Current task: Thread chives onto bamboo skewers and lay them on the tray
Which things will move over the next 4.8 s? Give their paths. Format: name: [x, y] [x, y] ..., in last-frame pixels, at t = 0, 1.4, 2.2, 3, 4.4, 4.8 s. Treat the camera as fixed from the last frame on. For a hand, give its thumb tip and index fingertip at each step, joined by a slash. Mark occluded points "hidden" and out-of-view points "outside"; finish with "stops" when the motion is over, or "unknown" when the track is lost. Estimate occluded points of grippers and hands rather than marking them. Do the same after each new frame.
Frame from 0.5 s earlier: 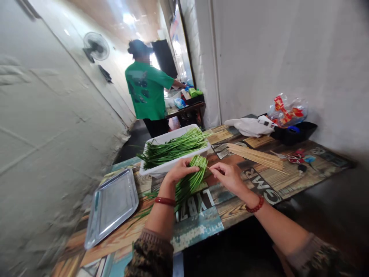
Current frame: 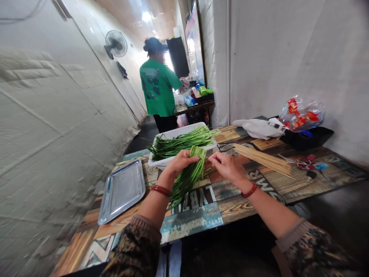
bunch of skewered green chives: [188, 175] [196, 177] [193, 179] [194, 164] [177, 175] [160, 184]
bamboo skewer: [208, 158] [213, 162] [216, 160] [211, 143] [193, 148] [178, 153]
left hand: [201, 160]/[202, 160] [204, 157]/[205, 164] [204, 175]/[204, 172] [180, 156]/[185, 142] [169, 198]/[189, 174] [161, 208]/[165, 199]
right hand: [211, 158]/[211, 164] [215, 163]/[215, 169] [214, 160]/[216, 165] [207, 144]/[212, 147] [181, 145]/[191, 147] [171, 154]/[177, 154]

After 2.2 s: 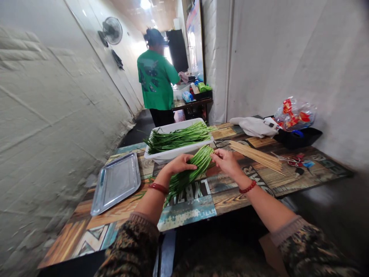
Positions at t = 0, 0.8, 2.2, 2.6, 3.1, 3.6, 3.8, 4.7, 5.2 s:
bunch of skewered green chives: [189, 172] [191, 156] [174, 166] [156, 176] [135, 191] [120, 209] [110, 205] [101, 206] [101, 206]
bamboo skewer: [212, 155] [209, 136] [191, 140] [176, 146] [153, 164] [143, 182] [136, 179] [147, 173] [147, 174]
rectangular metal tray: [118, 182] [118, 182] [118, 182] [118, 182] [118, 182] [118, 182] [118, 182] [118, 182] [121, 203]
left hand: [200, 168]/[200, 166] [178, 148]/[183, 135] [166, 187]/[186, 166] [157, 199]/[161, 190] [135, 205]/[138, 192] [111, 231]/[116, 224] [102, 226]/[107, 218] [133, 208]/[134, 195] [119, 211]/[119, 209]
right hand: [210, 155]/[212, 160] [205, 137]/[209, 141] [180, 136]/[189, 139] [168, 146]/[174, 147] [155, 171]/[150, 165] [148, 189]/[141, 184] [144, 186]/[139, 180] [155, 177]/[154, 173] [153, 175]/[155, 179]

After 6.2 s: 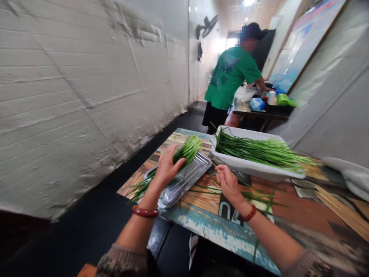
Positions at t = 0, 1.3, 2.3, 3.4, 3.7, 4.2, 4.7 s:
bunch of skewered green chives: [178, 160] [282, 217] [277, 196] [280, 194] stops
bamboo skewer: [210, 159] [311, 273] [304, 221] [306, 223] stops
left hand: [180, 158]/[175, 145] [267, 184]/[261, 184] [267, 173]/[264, 173] [273, 176]/[271, 177] stops
right hand: [215, 170]/[212, 169] [287, 215]/[278, 211] [281, 188]/[275, 185] [279, 187]/[273, 179] stops

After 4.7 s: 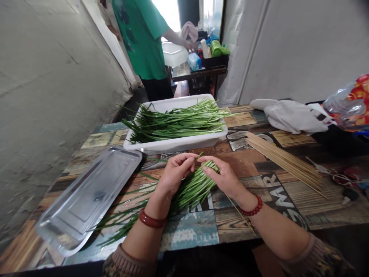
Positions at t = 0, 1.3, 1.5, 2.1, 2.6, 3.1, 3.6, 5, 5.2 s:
left hand: [196, 158]/[199, 158] [198, 161]/[199, 162] [198, 162]/[199, 165] [201, 167]/[201, 170] [195, 163]/[197, 166] [194, 168]/[194, 166] [186, 158]/[191, 156] [197, 160]/[200, 160] [196, 161]/[200, 160]
right hand: [205, 168]/[198, 162] [204, 169]/[201, 161] [205, 169]/[204, 151] [205, 168]/[207, 162] [206, 167]/[207, 165] [205, 168]/[204, 163] [205, 166]/[202, 161] stops

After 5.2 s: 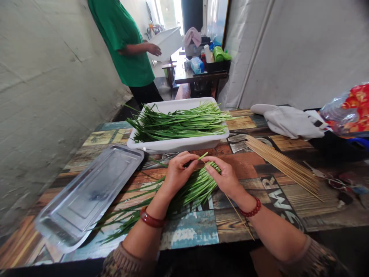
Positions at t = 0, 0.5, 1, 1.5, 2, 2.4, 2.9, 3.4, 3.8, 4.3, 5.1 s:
left hand: [198, 160]/[202, 161] [198, 162]/[201, 162] [198, 161]/[201, 162] [199, 160]/[200, 162] [199, 161]/[201, 162] [199, 161]/[201, 164] [198, 162]/[201, 163] [201, 165]/[203, 169] [204, 166]/[207, 167] [202, 164]/[201, 169] [204, 165]/[203, 169]
right hand: [207, 167]/[202, 161] [207, 167]/[201, 162] [206, 167]/[202, 162] [207, 167]/[201, 161] [206, 167]/[201, 162] [207, 167]/[206, 151] [207, 167]/[206, 152] [207, 166]/[207, 159] [212, 161]/[207, 156] [209, 162]/[204, 162] [216, 157]/[207, 162]

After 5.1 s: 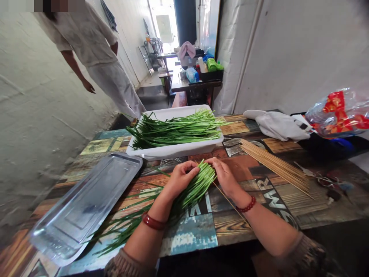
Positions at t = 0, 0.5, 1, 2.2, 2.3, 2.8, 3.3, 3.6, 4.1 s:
bunch of skewered green chives: [190, 191] [191, 192] [190, 190] [175, 187] [173, 188] [165, 193] [153, 184] [84, 212] [23, 245]
bamboo skewer: [225, 196] [228, 200] [227, 198] [202, 166] [202, 164] [201, 165] [194, 160] [117, 186] [65, 192]
left hand: [201, 169]/[200, 173] [201, 170]/[199, 175] [200, 172]/[199, 168] [185, 174]/[187, 165] [183, 176]/[185, 166] [172, 193]/[178, 179] [154, 204]/[162, 180] [88, 225]/[113, 191] outside/[79, 218]
right hand: [212, 160]/[204, 166] [204, 167]/[202, 168] [202, 169]/[205, 174] [205, 172]/[203, 175] [206, 171]/[204, 174] [206, 171]/[202, 174] [195, 168]/[193, 168] [125, 195]/[130, 192] [68, 202]/[83, 201]

